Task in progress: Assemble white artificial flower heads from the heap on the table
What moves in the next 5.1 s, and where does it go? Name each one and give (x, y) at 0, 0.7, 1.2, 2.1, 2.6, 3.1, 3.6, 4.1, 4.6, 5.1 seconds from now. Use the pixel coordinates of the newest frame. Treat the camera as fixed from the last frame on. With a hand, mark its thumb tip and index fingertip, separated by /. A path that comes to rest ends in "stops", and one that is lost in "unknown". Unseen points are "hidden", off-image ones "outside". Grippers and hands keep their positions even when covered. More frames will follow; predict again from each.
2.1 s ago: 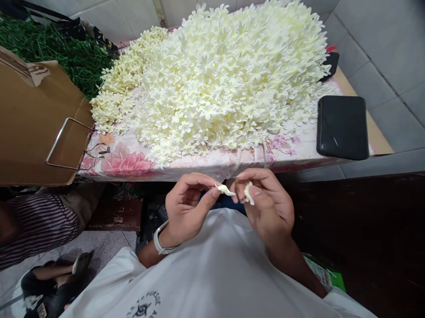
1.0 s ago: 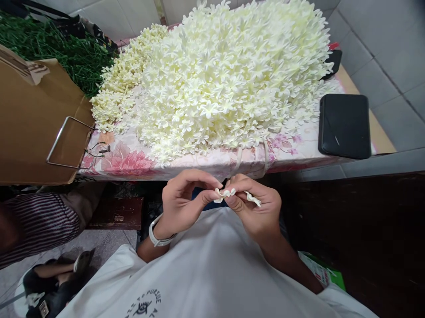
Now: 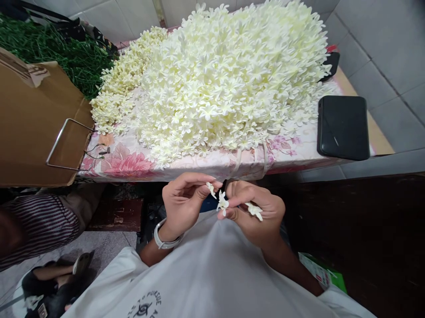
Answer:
small stack of white flower petals: (211, 189) (187, 177) (185, 178) (225, 167) (225, 170) (197, 122) (196, 25) (185, 31) (181, 33) (181, 35)
small stack of white flower petals: (255, 210) (259, 188) (207, 43) (224, 18) (218, 29) (241, 2) (224, 6) (210, 22) (206, 30) (209, 35)
single white flower petal piece: (222, 203) (227, 174) hidden hidden hidden hidden hidden hidden hidden hidden
left hand: (214, 186)/(212, 182) (187, 180)/(183, 177) (184, 177)/(181, 178) (222, 173)/(221, 163) (223, 174)/(222, 168) (194, 130)/(193, 120) (195, 28)/(199, 29) (186, 38)/(182, 48) (184, 36)/(189, 39) (181, 35)/(180, 54)
right hand: (214, 213)/(225, 211) (213, 187)/(231, 190) (169, 34)/(202, 59) (200, 9)/(209, 35) (194, 20)/(212, 40) outside (192, 0)/(205, 33) (176, 26)/(195, 41) (176, 37)/(195, 51) (178, 34)/(193, 45)

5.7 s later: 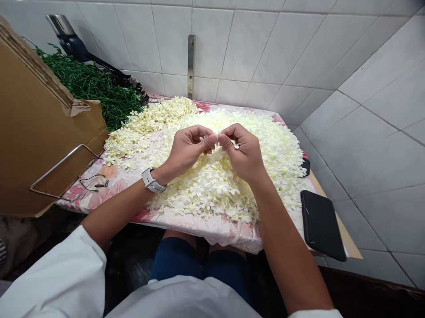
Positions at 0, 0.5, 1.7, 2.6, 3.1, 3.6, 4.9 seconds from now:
small stack of white flower petals: (218, 138) (220, 138) (219, 137) (215, 137) (200, 129) (205, 138) (215, 139)
small stack of white flower petals: (236, 145) (239, 145) (235, 148) (237, 147) (250, 138) (238, 146) (240, 147)
left hand: (221, 139)/(213, 141) (225, 145)/(221, 136) (219, 140)/(218, 136) (214, 138)/(213, 137) (209, 127)/(205, 130) (199, 117)/(219, 122) (220, 138)/(211, 141)
right hand: (217, 136)/(223, 143) (229, 143)/(225, 148) (224, 140)/(221, 149) (222, 136)/(220, 146) (239, 124)/(237, 138) (210, 143)/(216, 141) (212, 144)/(220, 148)

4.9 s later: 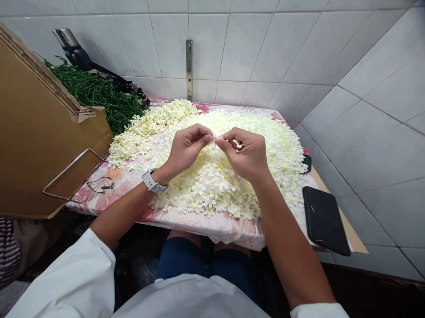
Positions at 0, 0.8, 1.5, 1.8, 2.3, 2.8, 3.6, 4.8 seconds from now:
small stack of white flower petals: (214, 139) (217, 138) (210, 144) (212, 138) (209, 131) hidden hidden hidden
small stack of white flower petals: (238, 145) (238, 144) (236, 148) (241, 145) (240, 146) (242, 131) (216, 135) (214, 144)
left hand: (219, 137)/(211, 141) (221, 143)/(215, 142) (217, 136)/(207, 145) (214, 136)/(207, 137) (211, 129)/(204, 134) (210, 128)/(210, 126) (212, 137)/(208, 143) (219, 153)/(210, 148)
right hand: (211, 144)/(219, 147) (214, 142)/(229, 149) (206, 156)/(225, 157) (210, 150)/(228, 152) (210, 147)/(225, 151) (227, 131)/(227, 119) (209, 144)/(215, 137) (210, 156)/(220, 151)

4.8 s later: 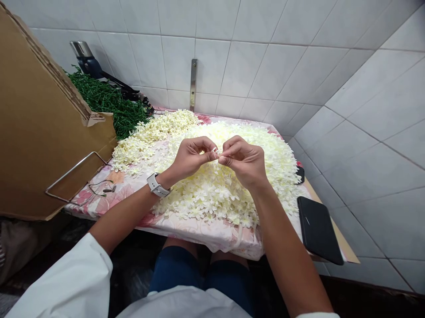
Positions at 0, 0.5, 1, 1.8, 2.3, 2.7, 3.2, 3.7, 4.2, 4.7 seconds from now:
left hand: (223, 161)/(214, 156) (223, 153)/(211, 148) (224, 155)/(211, 150) (224, 153)/(215, 155) (223, 154)/(214, 154) (220, 147)/(212, 152) (221, 151)/(214, 157) (217, 146)/(209, 154) (215, 150)/(210, 157) (226, 155)/(217, 154)
right hand: (214, 164)/(223, 159) (219, 152)/(223, 152) (218, 156)/(225, 154) (216, 157)/(224, 155) (217, 153)/(222, 154) (218, 147)/(218, 150) (218, 151)/(220, 154) (216, 149)/(218, 150) (213, 153)/(218, 154) (219, 149)/(224, 154)

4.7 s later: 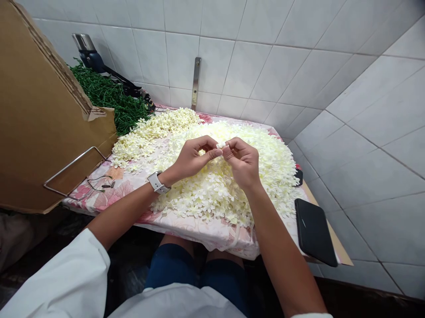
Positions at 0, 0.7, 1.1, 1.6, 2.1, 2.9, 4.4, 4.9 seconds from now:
small stack of white flower petals: (222, 146) (219, 146) (219, 149) (231, 140) (235, 138) (221, 143) (229, 146) (236, 149)
left hand: (227, 155)/(217, 154) (222, 146)/(216, 143) (223, 148)/(218, 153) (215, 133)/(210, 142) (217, 141)/(211, 141) (221, 147)/(217, 146) (213, 136)/(208, 143) (202, 123)/(196, 132)
right hand: (220, 148)/(225, 153) (213, 153)/(222, 154) (213, 154)/(222, 155) (229, 142)/(239, 139) (228, 140)/(233, 135) (218, 147)/(219, 148) (228, 145)/(224, 155) (233, 140)/(242, 145)

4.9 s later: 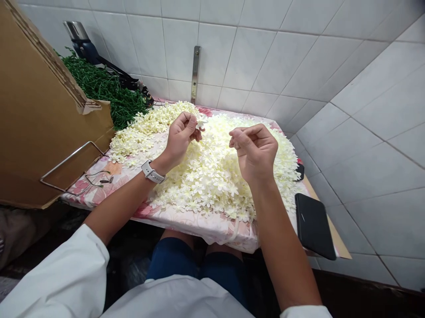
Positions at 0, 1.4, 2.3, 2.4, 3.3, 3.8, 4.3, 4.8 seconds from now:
small stack of white flower petals: (235, 141) (236, 130) (219, 141) (218, 141) (219, 147) (219, 148) (222, 140) (222, 140)
left hand: (200, 114)/(194, 125) (213, 131)/(206, 137) (224, 156)/(218, 139) (224, 157)/(219, 137) (223, 151)/(215, 137) (223, 154)/(215, 140) (222, 144)/(214, 134) (223, 144)/(218, 149)
right hand: (233, 133)/(242, 138) (234, 130)/(229, 130) (217, 142)/(222, 144) (216, 145)/(222, 146) (212, 157)/(223, 153) (213, 160)/(223, 152) (219, 145)/(224, 146) (220, 143)/(225, 145)

